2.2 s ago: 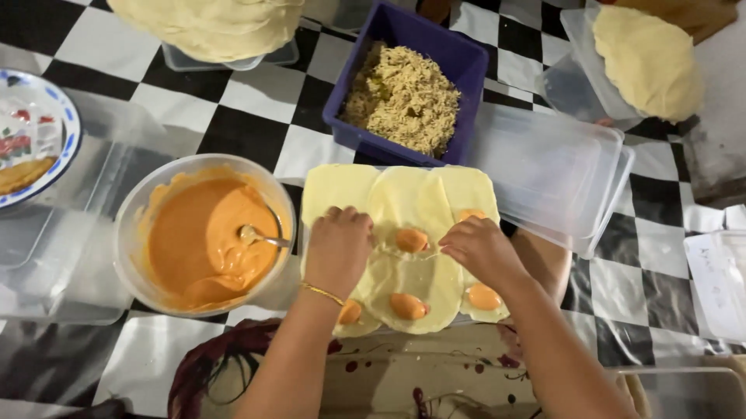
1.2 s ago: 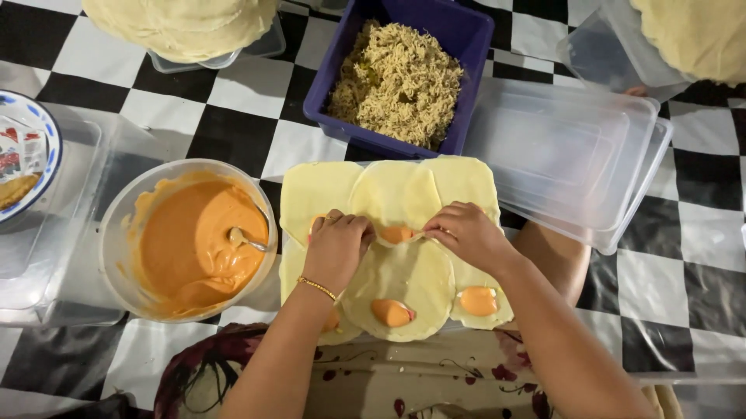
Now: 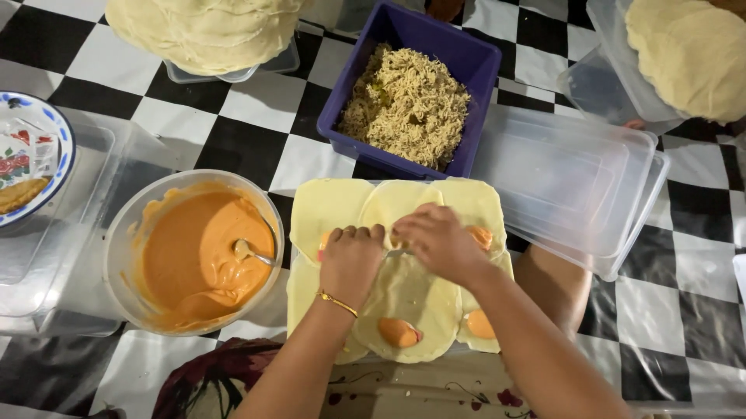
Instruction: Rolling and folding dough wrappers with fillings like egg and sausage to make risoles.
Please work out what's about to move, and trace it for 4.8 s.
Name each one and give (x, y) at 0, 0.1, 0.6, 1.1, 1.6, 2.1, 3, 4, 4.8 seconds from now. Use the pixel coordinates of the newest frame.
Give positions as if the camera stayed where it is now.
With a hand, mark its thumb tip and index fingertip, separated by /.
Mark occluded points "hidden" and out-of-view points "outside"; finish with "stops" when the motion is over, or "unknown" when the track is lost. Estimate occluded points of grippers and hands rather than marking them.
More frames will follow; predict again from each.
dough wrapper with sausage and sauce filling: (397, 218) (403, 223) (421, 222) (419, 217) (412, 222) (412, 222) (410, 219) (410, 225) (409, 213)
left hand: (371, 240)/(373, 245) (387, 244)/(387, 245) (406, 263)/(409, 253) (434, 266)/(422, 233) (381, 231)/(380, 223) (403, 222)/(401, 210) (429, 263)/(418, 241) (400, 254)/(399, 235) (403, 223)/(394, 217)
right hand: (419, 242)/(401, 235) (444, 231)/(424, 225) (458, 262)/(458, 256) (445, 247)/(444, 244) (428, 252)/(424, 247) (444, 218)/(427, 207) (453, 208)/(432, 195) (420, 256)/(422, 237) (423, 230)/(425, 221)

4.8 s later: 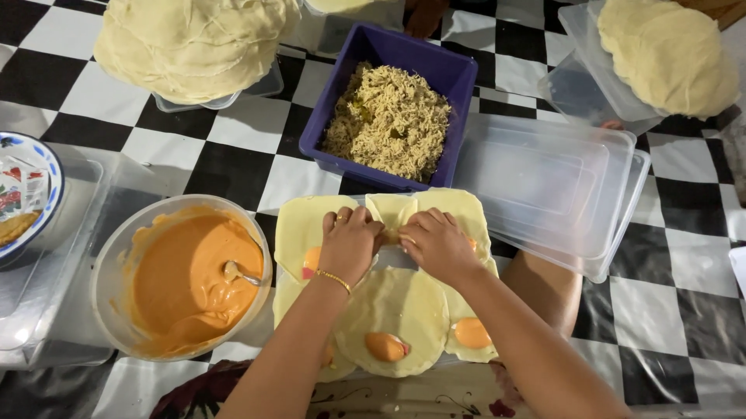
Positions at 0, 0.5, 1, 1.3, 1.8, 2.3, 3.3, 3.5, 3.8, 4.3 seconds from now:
dough wrapper with sausage and sauce filling: (390, 227) (391, 220) (394, 203) (397, 205) (401, 183) (418, 251) (596, 410) outside outside outside
left hand: (385, 237)/(377, 232) (377, 229)/(378, 222) (386, 221)/(385, 212) (382, 215)/(376, 204) (394, 190)/(389, 181) (417, 260)/(411, 229) (496, 370)/(520, 341) (457, 369)/(466, 326) (418, 355)/(425, 328) (343, 320)/(358, 303)
right hand: (404, 242)/(406, 233) (411, 235)/(405, 223) (410, 225)/(403, 214) (414, 221)/(407, 205) (413, 200)/(408, 184) (432, 252)/(430, 197) (513, 377)/(503, 329) (585, 398)/(585, 380) outside outside

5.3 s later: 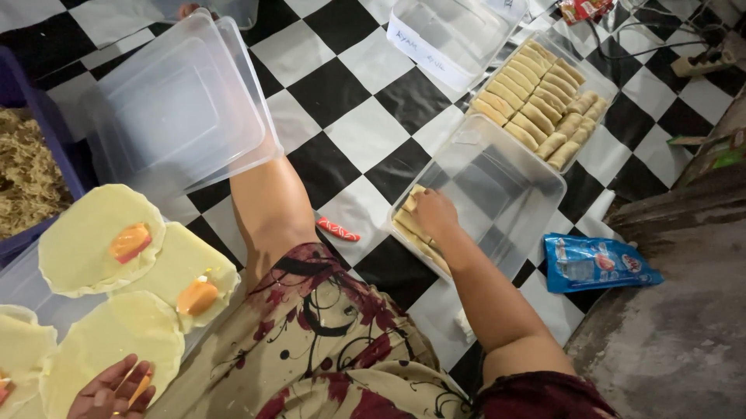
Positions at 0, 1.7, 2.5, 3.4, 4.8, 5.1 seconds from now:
rolled pale yellow risole: (415, 206) (538, 118) (534, 117) hidden hidden hidden
right hand: (418, 210)/(419, 201) (531, 139)/(543, 115) (532, 127)/(538, 108) (155, 399)/(145, 392) outside (125, 384)/(93, 388)

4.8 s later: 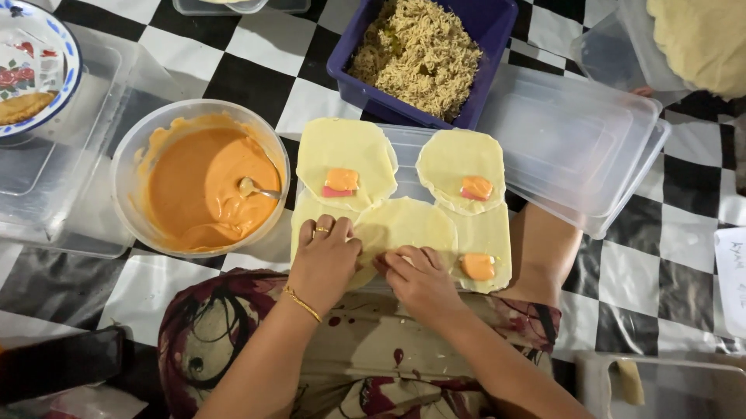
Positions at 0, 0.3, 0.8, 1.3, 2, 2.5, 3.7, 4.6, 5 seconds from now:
dough wrapper with orange sauce filling: (402, 236) (402, 236) (418, 237) (408, 238) (403, 238) (407, 239) (409, 227) (410, 216) (410, 201)
left hand: (357, 260)/(350, 254) (365, 254)/(364, 250) (394, 275)/(395, 273) (382, 263)/(381, 250) (408, 298)/(410, 264) (398, 275)/(395, 252) (397, 234)/(388, 224) (400, 215)/(392, 214) (399, 198)/(393, 193)
right hand: (386, 271)/(388, 273) (419, 271)/(402, 252) (446, 270)/(445, 269) (420, 270)/(411, 266) (427, 227)/(424, 216) (420, 245)/(422, 237) (418, 244)/(418, 240) (428, 232)/(420, 214) (432, 211)/(428, 201)

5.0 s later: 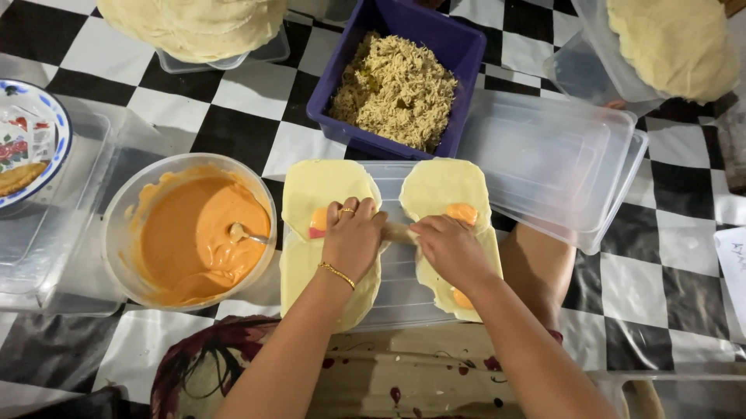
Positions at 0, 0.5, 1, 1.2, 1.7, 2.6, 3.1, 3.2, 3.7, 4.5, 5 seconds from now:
dough wrapper with orange sauce filling: (399, 234) (417, 229) (436, 289) (447, 311) (453, 326) (456, 338) (447, 332) (442, 334) (386, 315) (388, 313) (411, 313)
left hand: (386, 232)/(381, 227) (418, 247)/(416, 214) (419, 268)/(447, 270) (425, 282)/(453, 281) (433, 303)/(453, 292) (424, 307)/(464, 314) (436, 314)/(461, 315) (437, 317)/(457, 317) (368, 282)/(390, 289) (367, 280)/(388, 286) (393, 281)/(406, 287)
right hand: (421, 243)/(416, 232) (437, 239)/(442, 204) (452, 387)/(475, 298) (460, 399)/(461, 300) (493, 359)/(501, 354) outside/(481, 341) (476, 361)/(479, 354) (485, 345)/(485, 341) (425, 301)/(418, 286) (426, 311)/(419, 318) (400, 354)/(416, 282)

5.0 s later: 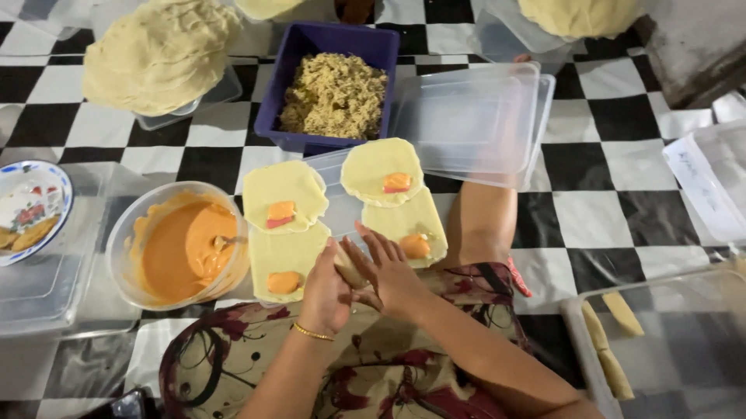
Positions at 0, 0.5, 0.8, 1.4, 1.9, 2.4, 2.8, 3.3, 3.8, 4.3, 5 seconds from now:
dough wrapper with orange sauce filling: (350, 265) (450, 255) (609, 288) (607, 312) (592, 315) hidden hidden hidden hidden hidden hidden
left hand: (327, 241)/(346, 248) (357, 271)/(372, 247) (325, 269)/(338, 255) (326, 270)/(341, 260) (319, 276)/(333, 266) (189, 199)/(185, 191) (264, 235)/(258, 230) (276, 232)/(272, 231) (272, 222)/(267, 224) (268, 219)/(266, 219) (254, 228)/(253, 225)
right hand: (346, 300)/(347, 238) (459, 263)/(443, 243) (595, 304)/(598, 302) (611, 340)/(616, 331) (597, 329)/(599, 315) (577, 248)/(582, 236) (310, 231)/(309, 228) (304, 232)/(305, 232) (297, 237)/(296, 230) (291, 198)/(291, 196) (277, 210)/(261, 211)

